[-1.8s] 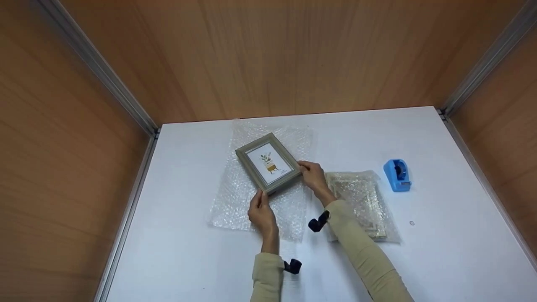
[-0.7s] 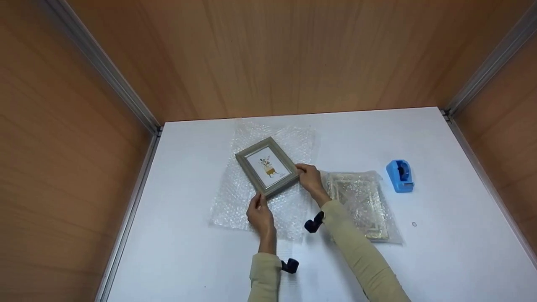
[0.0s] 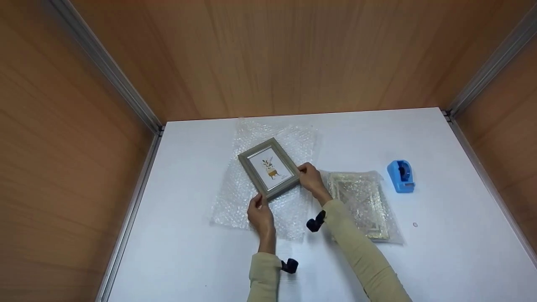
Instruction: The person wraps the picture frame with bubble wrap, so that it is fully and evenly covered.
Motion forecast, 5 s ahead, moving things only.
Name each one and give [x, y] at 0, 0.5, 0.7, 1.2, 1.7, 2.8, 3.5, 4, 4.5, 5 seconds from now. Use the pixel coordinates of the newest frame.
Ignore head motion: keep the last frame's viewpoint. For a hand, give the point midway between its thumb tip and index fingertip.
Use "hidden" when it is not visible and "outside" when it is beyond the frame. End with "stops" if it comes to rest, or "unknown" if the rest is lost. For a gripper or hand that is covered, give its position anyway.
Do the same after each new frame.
left hand: [259, 196] [259, 197] [259, 198] [258, 196] [258, 195] [258, 195] [248, 195] [205, 211] [219, 197] [229, 197]
right hand: [295, 171] [293, 172] [294, 172] [297, 162] [311, 145] [285, 156] [279, 166] stops

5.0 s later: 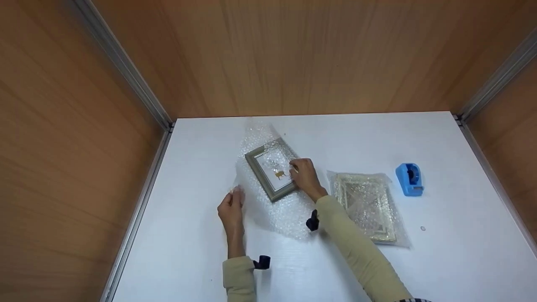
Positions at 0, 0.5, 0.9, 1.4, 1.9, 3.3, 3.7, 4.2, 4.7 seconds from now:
left hand: [237, 193] [251, 174] [267, 173] [277, 168] [281, 168] [285, 177] stops
right hand: [287, 167] [287, 168] [288, 167] [290, 168] [290, 167] [293, 173] [296, 194] [301, 210] [304, 212]

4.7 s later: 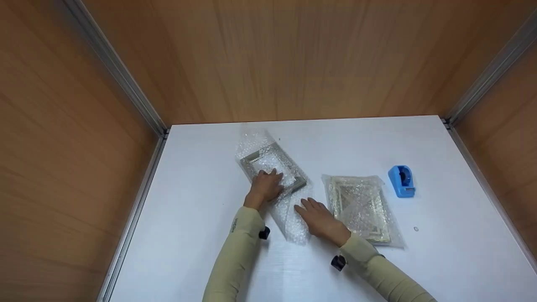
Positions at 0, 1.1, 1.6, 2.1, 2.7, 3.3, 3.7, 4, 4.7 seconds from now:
clear bubble wrap sheet: [276, 180] [272, 172] stops
left hand: [279, 181] [275, 182] [271, 175] [264, 163] [267, 174] [268, 174] [268, 176] [268, 174] [257, 169]
right hand: [300, 215] [285, 193] [276, 177] [273, 173] [272, 174] [272, 182] stops

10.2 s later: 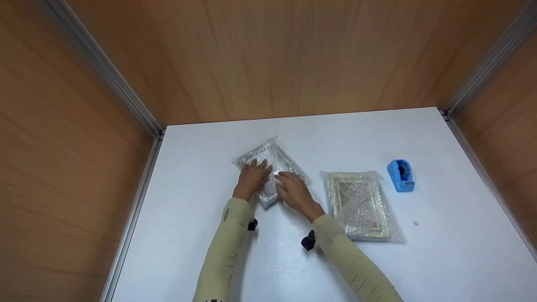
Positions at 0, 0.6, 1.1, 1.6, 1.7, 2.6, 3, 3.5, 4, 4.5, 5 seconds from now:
right hand: [272, 180] [299, 168] [336, 164] [368, 166] [375, 168] [402, 179] stops

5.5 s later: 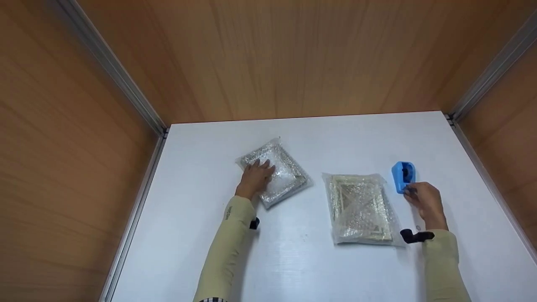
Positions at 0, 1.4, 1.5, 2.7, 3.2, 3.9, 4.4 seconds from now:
piece of clear tape: hidden [406, 185] [406, 186] [404, 188] [402, 190] [404, 186] [381, 174]
right hand: [405, 185] [404, 188] [403, 188] [399, 190] [400, 192] [402, 186] [380, 173]

